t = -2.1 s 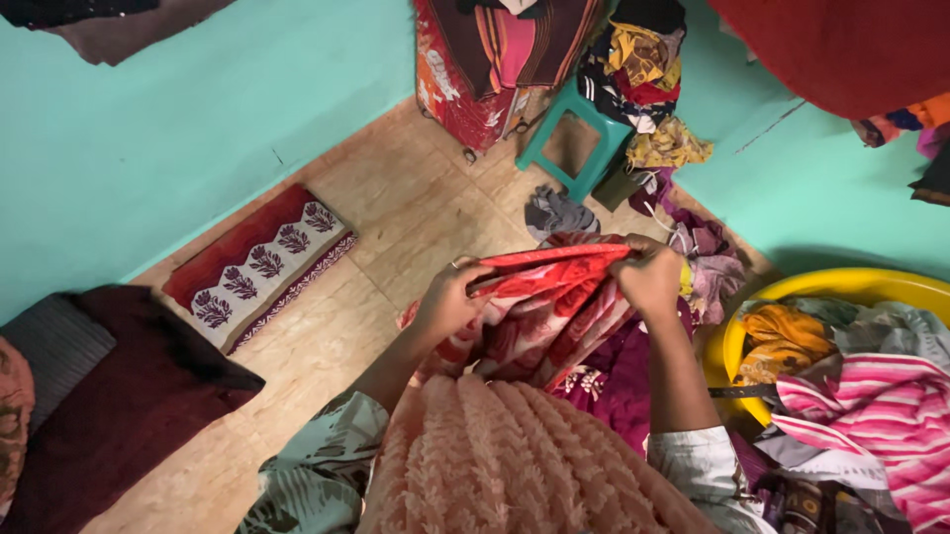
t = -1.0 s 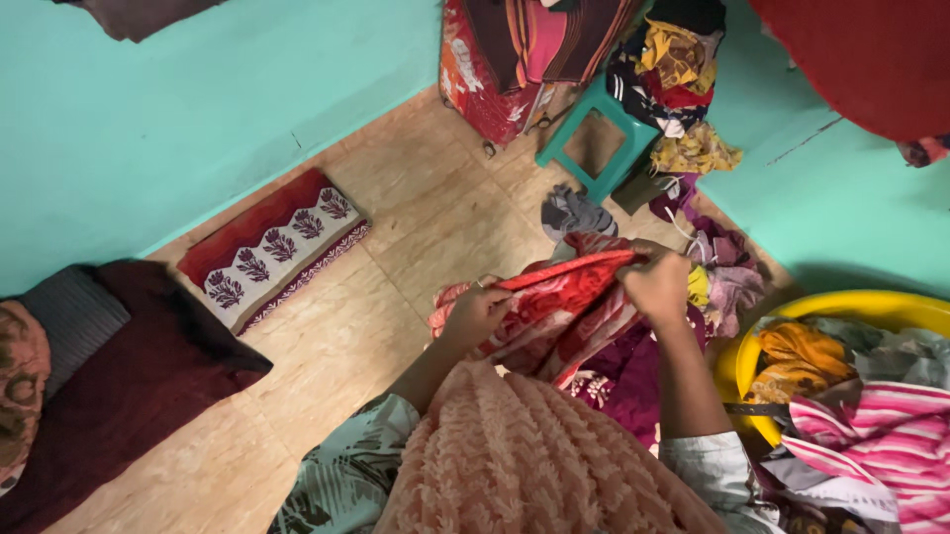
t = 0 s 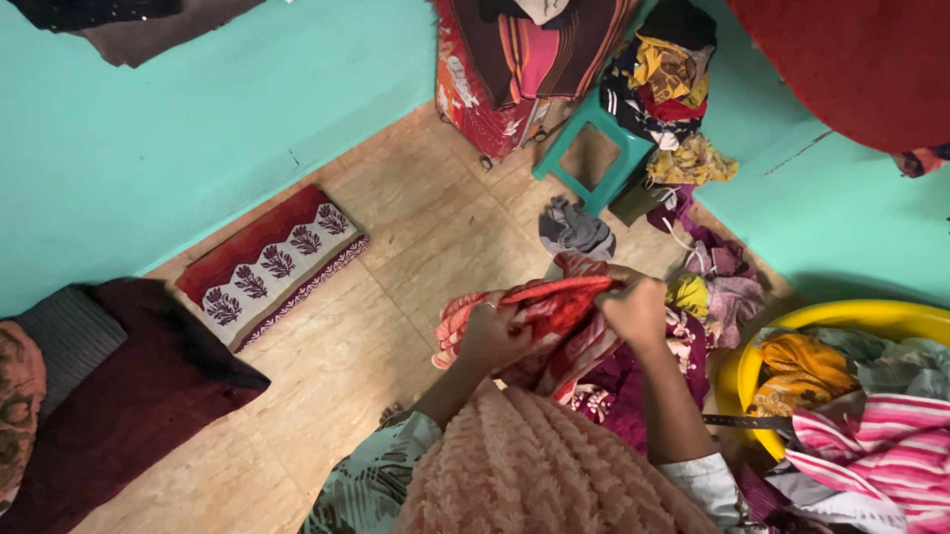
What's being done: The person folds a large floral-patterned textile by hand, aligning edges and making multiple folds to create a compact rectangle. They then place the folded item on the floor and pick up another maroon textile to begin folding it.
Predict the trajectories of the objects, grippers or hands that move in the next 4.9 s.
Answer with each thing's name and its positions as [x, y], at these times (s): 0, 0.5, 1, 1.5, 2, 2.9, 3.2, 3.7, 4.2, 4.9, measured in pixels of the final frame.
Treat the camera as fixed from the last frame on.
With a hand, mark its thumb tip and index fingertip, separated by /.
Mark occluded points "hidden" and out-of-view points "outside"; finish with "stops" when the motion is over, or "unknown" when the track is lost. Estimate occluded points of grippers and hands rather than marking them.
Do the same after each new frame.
red and white floral cloth: [554, 323] [553, 331] [547, 332] [532, 331] [546, 303] [545, 323] [560, 345] [514, 344] [536, 356] [559, 336]
left hand: [526, 326]/[519, 312] [504, 336]/[495, 318] [498, 325]/[491, 324] [467, 306]/[470, 299] [343, 216]/[332, 222] [331, 196]/[322, 198] [446, 249]/[440, 255] [539, 320]/[539, 312] [533, 352]/[525, 324] [525, 350]/[521, 315]
right hand: [604, 292]/[602, 267] [610, 301]/[615, 280] [608, 295]/[609, 280] [605, 286]/[596, 266] [769, 278]/[771, 269] [801, 355]/[810, 349] [695, 337]/[705, 327] [531, 326]/[532, 312] [566, 341]/[569, 324] [638, 332]/[633, 317]

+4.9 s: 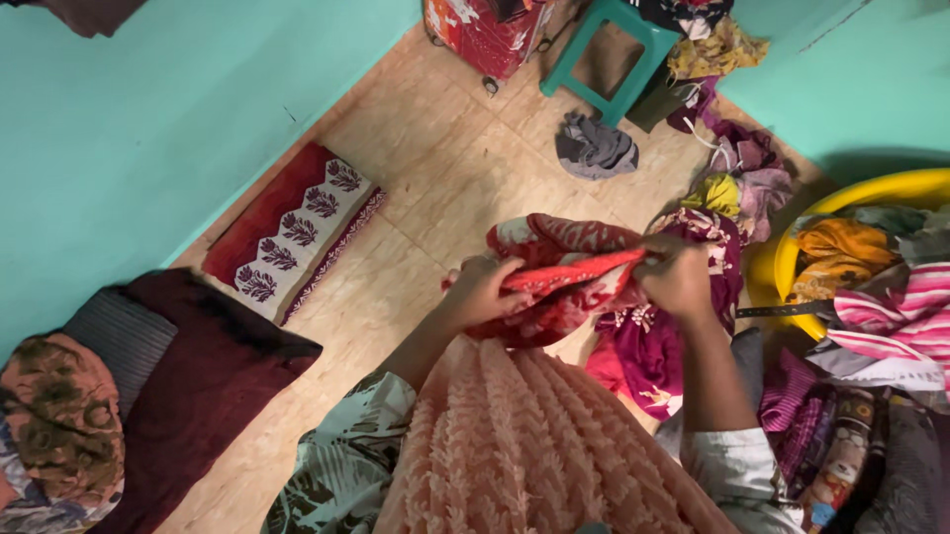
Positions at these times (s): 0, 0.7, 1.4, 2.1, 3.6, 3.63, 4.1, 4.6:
red and white floral cloth: [561, 279] [555, 278] [555, 280] [552, 283] [551, 283] [551, 283] [553, 281] [543, 285]
left hand: [527, 298]/[519, 263] [488, 301]/[496, 280] [492, 287]/[492, 281] [558, 305]/[522, 271] [508, 297]/[518, 241] [507, 297]/[516, 241] [487, 284]/[506, 254] [479, 280]/[483, 267]
right hand: [645, 264]/[639, 248] [635, 251]/[632, 234] [643, 256]/[641, 239] [615, 264]/[618, 245] [622, 260]/[625, 246] [623, 260]/[625, 247] [630, 255]/[634, 241] [616, 251]/[618, 238]

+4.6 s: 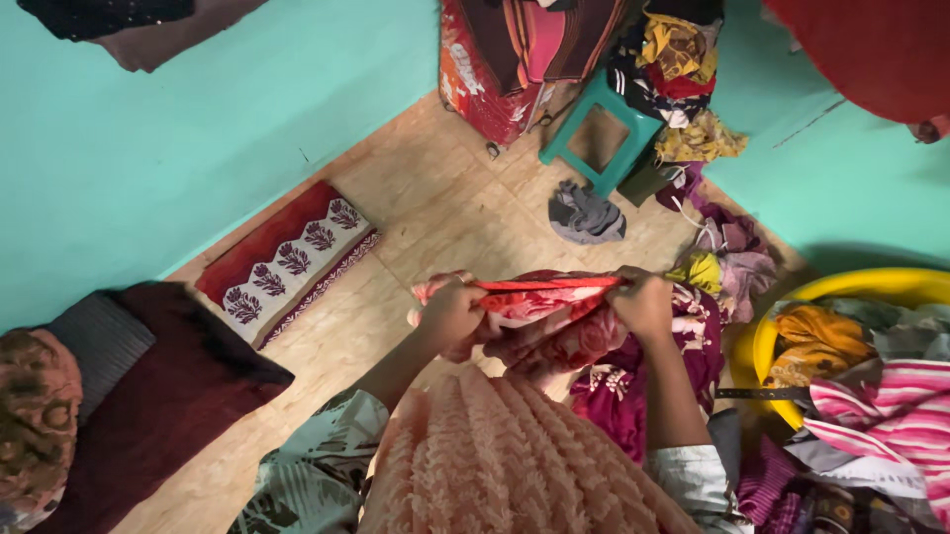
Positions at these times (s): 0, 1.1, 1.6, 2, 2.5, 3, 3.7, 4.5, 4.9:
red and white floral cloth: [543, 317] [520, 304] [514, 301] [486, 319] [525, 331] [551, 302] [573, 310] [545, 328] [555, 323]
left hand: [482, 308]/[487, 296] [470, 259]/[458, 255] [441, 239]/[437, 234] [508, 287]/[508, 281] [513, 325]/[498, 301] [502, 303]/[496, 292] [551, 334]/[545, 311] [517, 286]/[517, 275] [511, 287]/[513, 275]
right hand: [615, 290]/[617, 278] [593, 275]/[593, 268] [651, 276]/[644, 269] [511, 300]/[511, 276] [561, 303]/[560, 291] [620, 288]/[622, 273] [648, 299]/[647, 282] [622, 320]/[616, 301] [620, 311]/[620, 292]

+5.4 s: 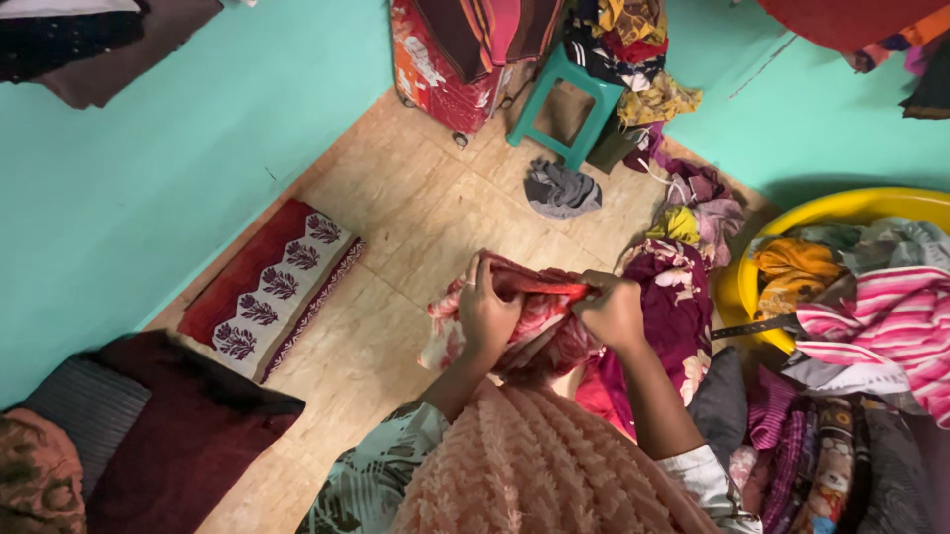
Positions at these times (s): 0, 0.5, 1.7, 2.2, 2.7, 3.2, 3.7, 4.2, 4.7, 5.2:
red and white floral cloth: [534, 317] [520, 321] [525, 314] [523, 313] [512, 318] [506, 331] [498, 329] [520, 325] [506, 330] [502, 323]
left hand: [520, 288]/[487, 257] [472, 294]/[470, 282] [475, 330]/[489, 326] [516, 312]/[489, 291] [510, 312]/[476, 270] [478, 342]/[493, 307] [466, 332]/[477, 295] [466, 341]/[464, 326] [452, 306]/[456, 294] [448, 294]/[447, 282]
right hand: [583, 302]/[581, 282] [590, 298]/[591, 280] [584, 285]/[584, 272] [569, 291]/[573, 276] [559, 303]/[561, 286] [559, 306]/[560, 295] [557, 311]/[558, 295] [573, 306]/[573, 292] [562, 305]/[565, 289] [575, 299]/[567, 288]

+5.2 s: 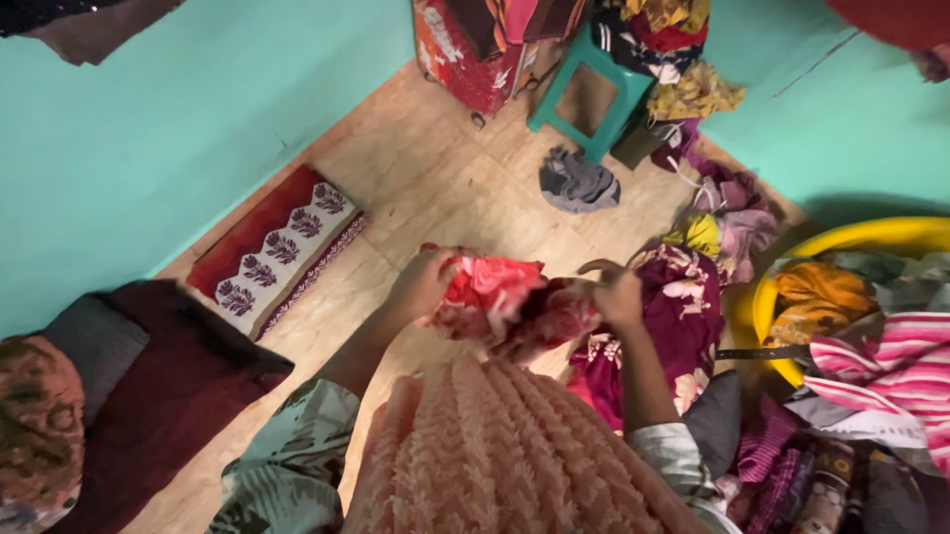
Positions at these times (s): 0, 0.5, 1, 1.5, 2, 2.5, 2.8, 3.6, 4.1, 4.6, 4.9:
red and white floral cloth: [511, 303] [521, 300] [519, 327] [541, 293] [564, 272] [572, 294] [552, 316] [551, 317] [577, 298] [584, 283] [584, 275]
left hand: [458, 268]/[459, 257] [485, 275]/[487, 267] [526, 290]/[527, 277] [506, 286]/[505, 269] [513, 284]/[511, 266] [542, 257]/[543, 245] [571, 263]/[585, 251] [551, 264]/[550, 253] [521, 264]/[527, 253] [584, 254]/[539, 220] [584, 244]/[548, 206]
right hand: [588, 285]/[581, 273] [585, 287]/[581, 268] [537, 287]/[531, 278] [603, 264]/[601, 252] [647, 242]/[645, 225] [644, 257]/[642, 242] [618, 289]/[610, 274] [615, 296]/[610, 282] [648, 264]/[650, 252] [633, 266]/[634, 256] [629, 267]/[627, 253]

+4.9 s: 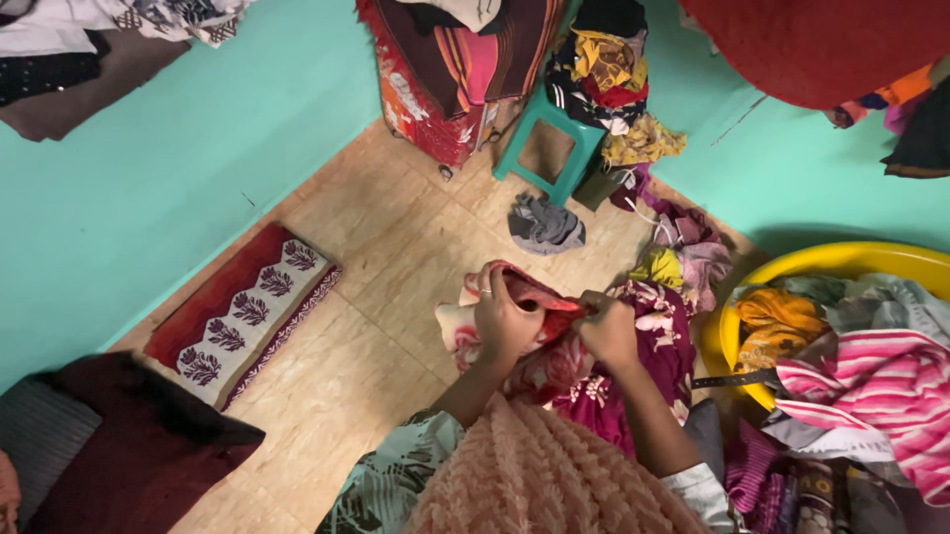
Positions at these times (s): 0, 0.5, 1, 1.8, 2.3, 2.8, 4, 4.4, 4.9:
red and white floral cloth: [540, 329] [520, 344] [508, 362] [490, 355] [493, 347] [507, 353] [479, 350] [493, 364] [485, 385]
left hand: [538, 298]/[501, 264] [473, 316]/[473, 296] [450, 343]/[445, 328] [443, 331]/[437, 308] [405, 338]/[412, 320] [434, 362]/[433, 357] [320, 348]/[323, 325] [502, 364]/[504, 313] [506, 357]/[511, 312]
right hand: [582, 319]/[580, 306] [577, 319]/[577, 312] [564, 324]/[561, 315] [557, 332]/[556, 324] [557, 332]/[553, 319] [596, 340]/[594, 325] [582, 321]/[578, 304] [534, 331]/[521, 318] [512, 344]/[503, 326]

